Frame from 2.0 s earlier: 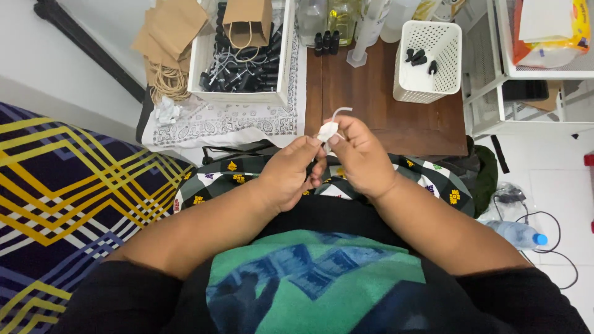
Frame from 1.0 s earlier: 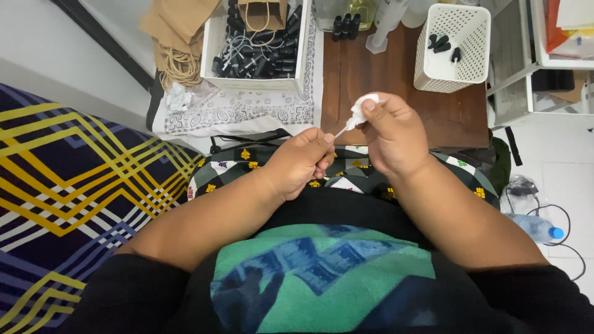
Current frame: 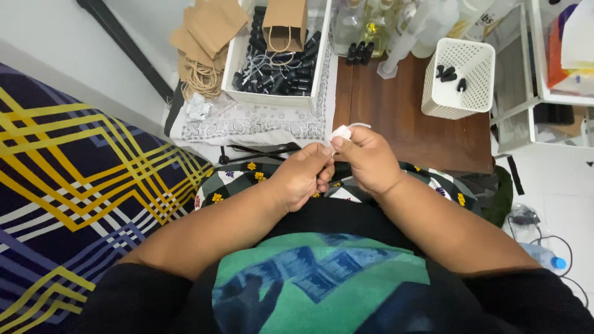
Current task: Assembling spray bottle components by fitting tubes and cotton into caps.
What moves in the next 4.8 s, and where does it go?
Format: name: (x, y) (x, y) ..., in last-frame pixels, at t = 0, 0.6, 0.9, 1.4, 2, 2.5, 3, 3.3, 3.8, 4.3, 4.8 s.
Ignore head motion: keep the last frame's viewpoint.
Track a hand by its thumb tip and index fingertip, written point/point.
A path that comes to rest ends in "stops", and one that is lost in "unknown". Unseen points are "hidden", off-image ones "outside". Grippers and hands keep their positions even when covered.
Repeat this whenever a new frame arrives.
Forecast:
crumpled white tissue: (341, 135) (379, 110) (342, 136) (345, 146) (386, 119) (346, 142) (419, 137) (371, 141) (373, 135) (368, 154) (412, 81)
black spray pump with tube: (328, 153) (320, 172) (324, 173) (329, 170) (343, 167) (332, 166) (358, 180) (352, 158) (345, 159) (344, 173) (267, 159)
left hand: (330, 149)/(330, 158) (328, 153)/(331, 162) (331, 154)/(338, 152) (339, 155)/(344, 152) (348, 161)/(352, 156) (342, 150)/(339, 154) (365, 177)/(361, 177) (357, 156)/(350, 158) (354, 147)/(349, 149) (357, 161)/(353, 161) (274, 143)/(270, 151)
right hand: (333, 137)/(332, 139) (378, 105)/(378, 111) (339, 139)/(331, 141) (337, 156)/(337, 155) (385, 119)/(380, 125) (338, 155)/(335, 157) (431, 122)/(418, 137) (376, 143)/(372, 150) (375, 146)/(373, 147) (359, 157)/(363, 144) (417, 87)/(410, 95)

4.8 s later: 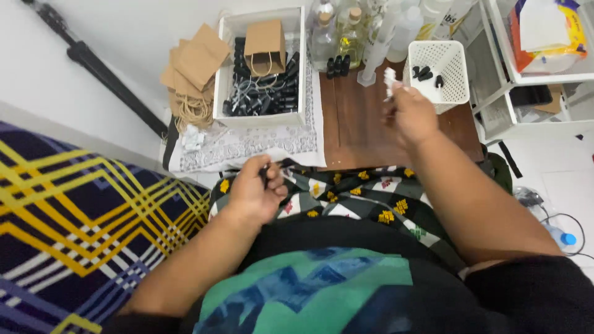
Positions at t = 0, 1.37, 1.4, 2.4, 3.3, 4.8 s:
crumpled white tissue: (390, 82) (401, 65) (393, 71) (349, 153) (349, 144) (349, 138)
black spray pump with tube: (265, 174) (316, 122) (319, 121) (330, 151) (330, 150) (330, 143)
left hand: (270, 159)/(267, 166) (319, 126)/(316, 115) (322, 127)/(317, 115) (337, 146)/(337, 147) (344, 156)/(328, 134) (336, 145)/(330, 135)
right hand: (395, 87)/(390, 95) (414, 78)/(401, 65) (405, 85)/(391, 71) (346, 163)/(345, 147) (342, 146)/(347, 156) (347, 142)/(347, 152)

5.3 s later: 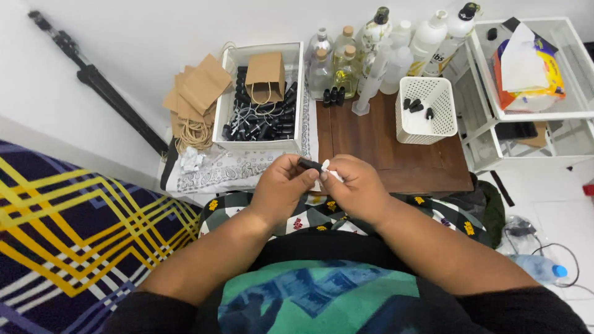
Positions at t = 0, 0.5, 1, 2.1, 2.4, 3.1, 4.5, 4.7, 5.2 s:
crumpled white tissue: (329, 171) (311, 173) (285, 193) (349, 156) (354, 156) (371, 159) (384, 146) (420, 127) (440, 115)
black spray pump with tube: (310, 165) (296, 166) (271, 159) (338, 150) (342, 149) (351, 154) (384, 129) (419, 109) (435, 115)
left hand: (316, 171)/(311, 167) (298, 175)/(298, 155) (276, 169)/(275, 147) (331, 157)/(326, 155) (338, 155)/(336, 152) (345, 156)/(348, 148) (292, 168)/(296, 160) (266, 180)/(275, 183) (273, 171)/(284, 172)
right hand: (322, 173)/(324, 181) (305, 177)/(312, 191) (284, 198)/(298, 207) (338, 162)/(336, 142) (340, 160)/(342, 142) (357, 160)/(359, 153) (397, 123)/(374, 133) (429, 108)/(421, 114) (430, 124)/(448, 125)

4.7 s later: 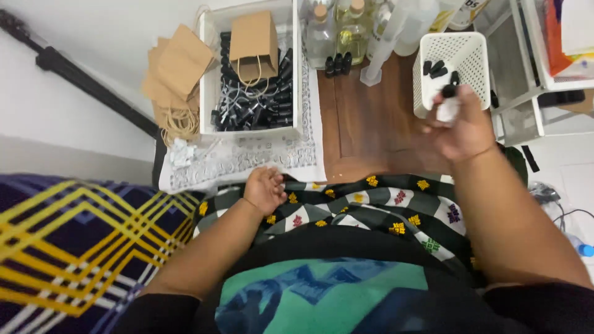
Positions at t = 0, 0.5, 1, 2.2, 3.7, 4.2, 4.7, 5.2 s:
crumpled white tissue: (447, 110) (468, 80) (464, 61) (389, 138) (388, 138) (385, 135) (370, 125) (339, 178)
black spray pump with tube: (449, 91) (462, 83) hidden (444, 82) stops
black spray pump with tube: hidden hidden hidden hidden hidden (237, 108) (295, 162) (335, 194)
left hand: (266, 169)/(276, 171) (273, 158)/(285, 158) (269, 157)/(281, 155) (217, 120)/(218, 118) (229, 108)/(224, 116) (231, 88)/(237, 94) (295, 131)/(300, 131) (343, 190)/(339, 192)
right hand: (462, 87)/(449, 94) (455, 93)/(476, 93) (452, 57)/(469, 60) (383, 139)/(383, 143) (383, 137)/(383, 141) (388, 134)/(386, 130) (378, 137)/(367, 117) (343, 186)/(340, 175)

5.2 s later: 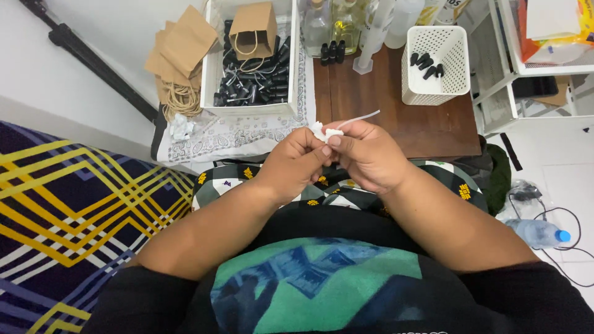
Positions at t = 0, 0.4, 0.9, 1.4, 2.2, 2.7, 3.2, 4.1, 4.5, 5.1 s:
crumpled white tissue: (326, 134) (355, 102) (313, 141) (360, 113) (315, 154) (318, 156) (320, 181) (330, 150) (323, 161) (338, 151)
black spray pump with tube: (322, 151) (315, 164) (299, 169) (285, 160) (296, 145) (298, 145) (306, 160) (254, 138) (291, 171) (290, 162)
small clear plastic cap: hidden hidden hidden (284, 170) (303, 149) (306, 149) (309, 147) (316, 143) (304, 153) (314, 153)
left hand: (330, 148)/(326, 150) (320, 158)/(317, 161) (307, 142)/(307, 150) (288, 153)/(289, 136) (292, 132)/(299, 133) (289, 130)/(299, 133) (313, 150)/(313, 169) (253, 124)/(258, 144) (297, 151)/(305, 150) (308, 150)/(308, 156)
right hand: (329, 140)/(327, 131) (362, 106)/(358, 96) (307, 148)/(304, 140) (361, 104)/(356, 99) (298, 153)/(305, 161) (299, 157)/(309, 155) (309, 155)/(306, 177) (308, 153)/(312, 150) (301, 160)/(295, 144) (339, 146)/(329, 149)

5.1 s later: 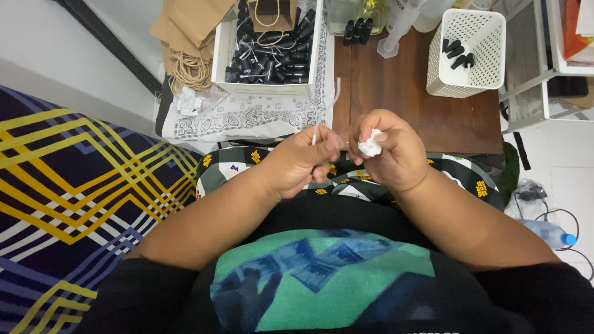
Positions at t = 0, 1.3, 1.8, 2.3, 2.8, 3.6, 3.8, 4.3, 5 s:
crumpled white tissue: (371, 144) (347, 138) (330, 142) (345, 150) (341, 139) (331, 131) (334, 131) (341, 130) (341, 127)
black spray pump with tube: (316, 151) (310, 147) (308, 143) (321, 151) (321, 141) (312, 141) (313, 137) (318, 138) (313, 126)
small clear plastic cap: (343, 144) (334, 140) (324, 137) (337, 151) (333, 137) (324, 133) (325, 130) (330, 129) (330, 125)
left hand: (338, 140)/(335, 146) (332, 136)/(332, 140) (320, 123)/(323, 132) (337, 142)/(340, 147) (333, 133)/(341, 137) (330, 134)/(331, 124) (329, 129)/(332, 119) (330, 132)/(338, 113) (319, 114)/(328, 114)
right hand: (374, 138)/(362, 141) (339, 142)/(341, 134) (339, 146)/(328, 135) (340, 154)/(334, 143) (338, 141)/(336, 129) (338, 135)/(339, 129) (335, 141)/(335, 123) (351, 136)/(347, 125) (352, 130)/(349, 124)

